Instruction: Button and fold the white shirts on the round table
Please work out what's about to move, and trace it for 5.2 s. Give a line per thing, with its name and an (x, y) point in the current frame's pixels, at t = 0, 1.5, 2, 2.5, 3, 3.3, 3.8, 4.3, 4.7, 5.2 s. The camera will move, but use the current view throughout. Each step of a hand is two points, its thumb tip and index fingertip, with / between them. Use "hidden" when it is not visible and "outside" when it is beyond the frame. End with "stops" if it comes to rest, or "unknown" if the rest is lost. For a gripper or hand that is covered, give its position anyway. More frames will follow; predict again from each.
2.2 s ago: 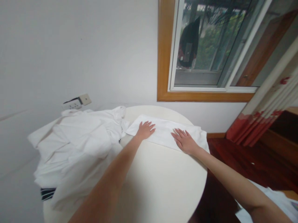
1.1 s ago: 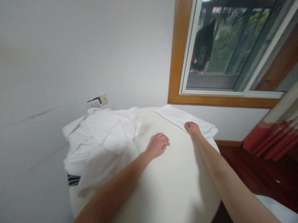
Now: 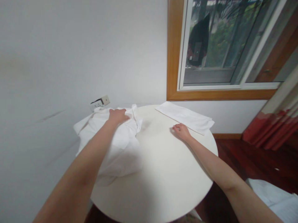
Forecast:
white button-up shirt: (117, 141) (146, 147) (155, 152) (155, 137) (147, 148) (148, 148) (150, 151) (152, 148) (154, 152) (155, 154)
left hand: (129, 116)/(125, 115) (145, 125)/(147, 123) (151, 132)/(146, 133) (146, 108)/(143, 108) (140, 117)/(140, 118) (149, 132)/(142, 129) (155, 143)/(152, 133) (144, 135)/(148, 128) (144, 140)/(147, 137) (143, 145)/(142, 139)

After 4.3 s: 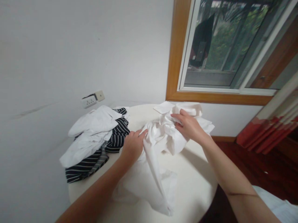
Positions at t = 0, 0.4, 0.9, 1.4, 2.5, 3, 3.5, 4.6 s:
white button-up shirt: (151, 156) (153, 160) (154, 162) (155, 164) (156, 162) (153, 160) (155, 164) (157, 164)
left hand: (142, 138)/(146, 131) (142, 144)/(145, 140) (140, 150)/(139, 143) (133, 137)/(130, 140) (128, 123)/(127, 126) (128, 119)/(125, 116) (147, 125)/(144, 123) (156, 135)/(157, 130)
right hand: (178, 124)/(172, 116) (181, 135)/(177, 134) (190, 140)/(192, 139) (168, 140)/(169, 139) (167, 141)/(165, 133) (166, 144)/(164, 131) (166, 145)/(163, 136) (192, 129)/(193, 128)

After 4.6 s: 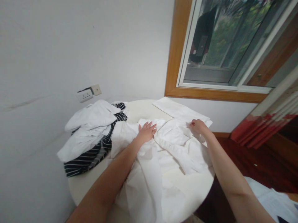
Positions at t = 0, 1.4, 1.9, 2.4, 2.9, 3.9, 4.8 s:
white button-up shirt: (156, 158) (157, 158) (156, 157) (157, 155) (157, 150) (157, 154) (159, 156)
left hand: (155, 130)/(156, 125) (157, 130)/(155, 123) (140, 123)/(137, 121) (143, 122)/(140, 119) (145, 111)/(143, 107) (151, 120)/(155, 121) (153, 123)/(154, 118)
right hand: (191, 124)/(192, 124) (186, 116)/(184, 115) (164, 123)/(167, 121) (168, 119)/(166, 116) (170, 111)/(169, 110) (160, 125)/(156, 125) (156, 127)/(156, 129)

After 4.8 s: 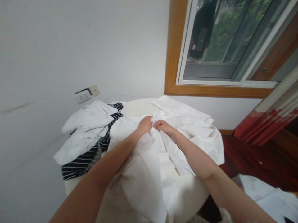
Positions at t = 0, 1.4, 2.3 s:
right hand: (154, 127)/(155, 129) (160, 140)/(155, 141) (160, 141)/(156, 137)

